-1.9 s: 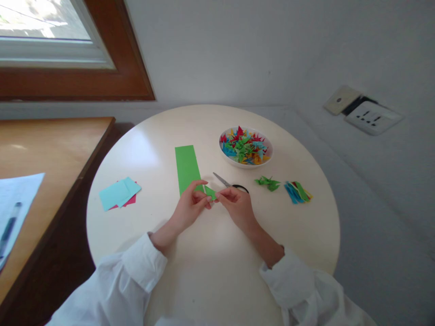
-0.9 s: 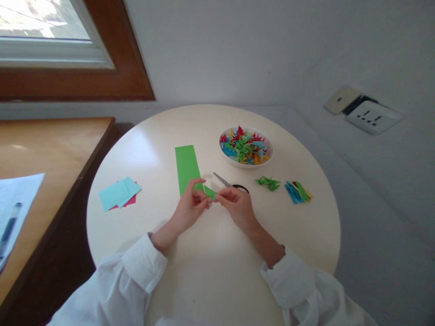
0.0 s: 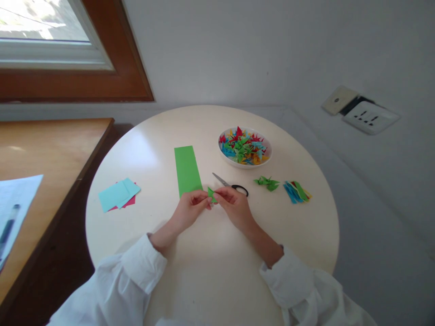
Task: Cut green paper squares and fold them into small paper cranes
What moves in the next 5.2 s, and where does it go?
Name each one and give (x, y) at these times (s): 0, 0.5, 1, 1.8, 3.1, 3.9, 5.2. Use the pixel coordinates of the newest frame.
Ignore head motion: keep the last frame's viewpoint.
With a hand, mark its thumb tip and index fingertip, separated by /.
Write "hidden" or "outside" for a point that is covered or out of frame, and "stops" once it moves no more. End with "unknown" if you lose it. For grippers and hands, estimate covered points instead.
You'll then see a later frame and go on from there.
small folded green paper: (211, 195) (212, 197) (207, 196) (205, 189) (209, 183) (219, 189) (219, 189)
black-handled scissors: (229, 186) (229, 186) (229, 186) (228, 186) (257, 219) (229, 226) (228, 225)
left hand: (216, 198)/(213, 205) (213, 196)/(210, 206) (209, 193)/(206, 201) (205, 188)/(201, 200) (209, 188)/(203, 179) (218, 198)/(208, 190) (218, 198)/(208, 191)
right hand: (213, 195)/(214, 195) (212, 196)/(213, 200) (209, 199)/(210, 203) (230, 193)/(229, 192) (236, 228)/(238, 226) (221, 233)/(225, 238) (220, 232)/(226, 241)

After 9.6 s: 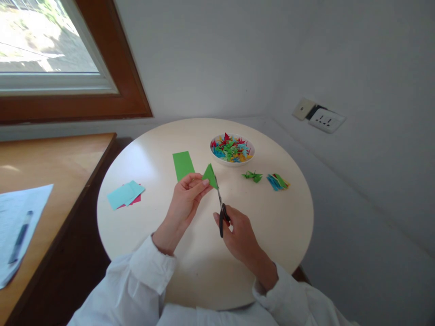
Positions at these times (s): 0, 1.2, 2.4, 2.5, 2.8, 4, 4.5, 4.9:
small folded green paper: (210, 176) (211, 178) (207, 176) (207, 176) (200, 180) (173, 176) (176, 177) (180, 179)
black-handled scissors: (222, 206) (222, 206) (247, 194) (241, 197) (242, 191) (277, 180) (234, 184) (280, 183)
left hand: (209, 182)/(202, 178) (211, 183)/(204, 181) (208, 182)/(202, 180) (208, 182)/(203, 180) (204, 186)/(198, 184) (180, 180)/(175, 183) (180, 181)/(177, 184) (183, 183)/(181, 184)
right hand: (215, 214)/(223, 225) (216, 212)/(224, 224) (239, 197)/(241, 212) (232, 201)/(237, 214) (234, 198)/(237, 204) (266, 184)/(266, 187) (221, 189)/(221, 193) (266, 190)/(267, 192)

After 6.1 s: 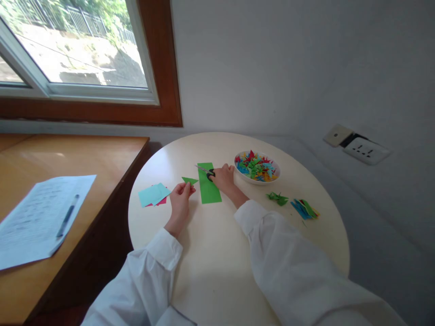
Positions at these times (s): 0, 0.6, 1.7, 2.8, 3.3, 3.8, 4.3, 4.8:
small folded green paper: (190, 181) (196, 182) (217, 198) (225, 204) (226, 201) (227, 202) stops
black-handled scissors: (207, 172) (215, 178) stops
left hand: (191, 182)/(190, 186) (199, 184)/(197, 185) (217, 199)/(216, 195) (228, 203)/(225, 208) (228, 204)/(224, 196) (225, 203)/(223, 201) (226, 205)/(224, 203) (227, 209)/(228, 206)
right hand: (210, 175)/(213, 176) (218, 184)/(220, 185) (222, 192)/(220, 194) (227, 203)/(228, 207) (230, 202)/(227, 200) (227, 205)/(225, 200) (228, 205)/(226, 200) (228, 204)/(228, 204)

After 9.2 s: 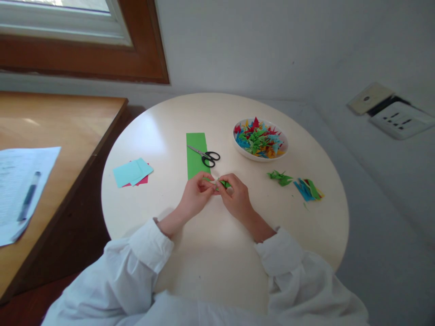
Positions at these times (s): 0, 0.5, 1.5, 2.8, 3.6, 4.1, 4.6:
small folded green paper: (222, 185) (215, 179) (211, 181) (209, 186) stops
left hand: (221, 186)/(214, 181) (215, 184)/(211, 174) stops

